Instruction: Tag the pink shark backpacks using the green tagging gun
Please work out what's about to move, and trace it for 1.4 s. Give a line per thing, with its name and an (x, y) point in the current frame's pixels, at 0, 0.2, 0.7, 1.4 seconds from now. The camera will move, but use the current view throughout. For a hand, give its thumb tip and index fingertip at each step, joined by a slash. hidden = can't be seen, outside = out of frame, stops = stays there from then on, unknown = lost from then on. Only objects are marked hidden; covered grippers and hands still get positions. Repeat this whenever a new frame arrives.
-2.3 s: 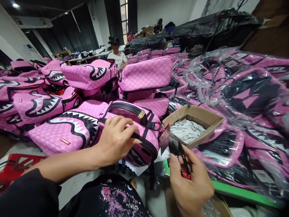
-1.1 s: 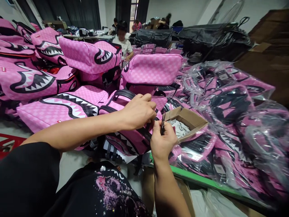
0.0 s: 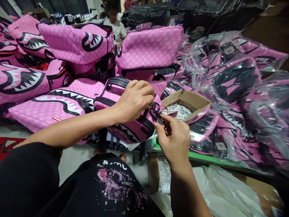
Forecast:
black thread snips: (161, 121) (160, 117) (158, 116) (158, 113)
right hand: (155, 122)/(159, 117) (155, 119)/(157, 113) (153, 118)/(155, 112) (151, 116)/(154, 109)

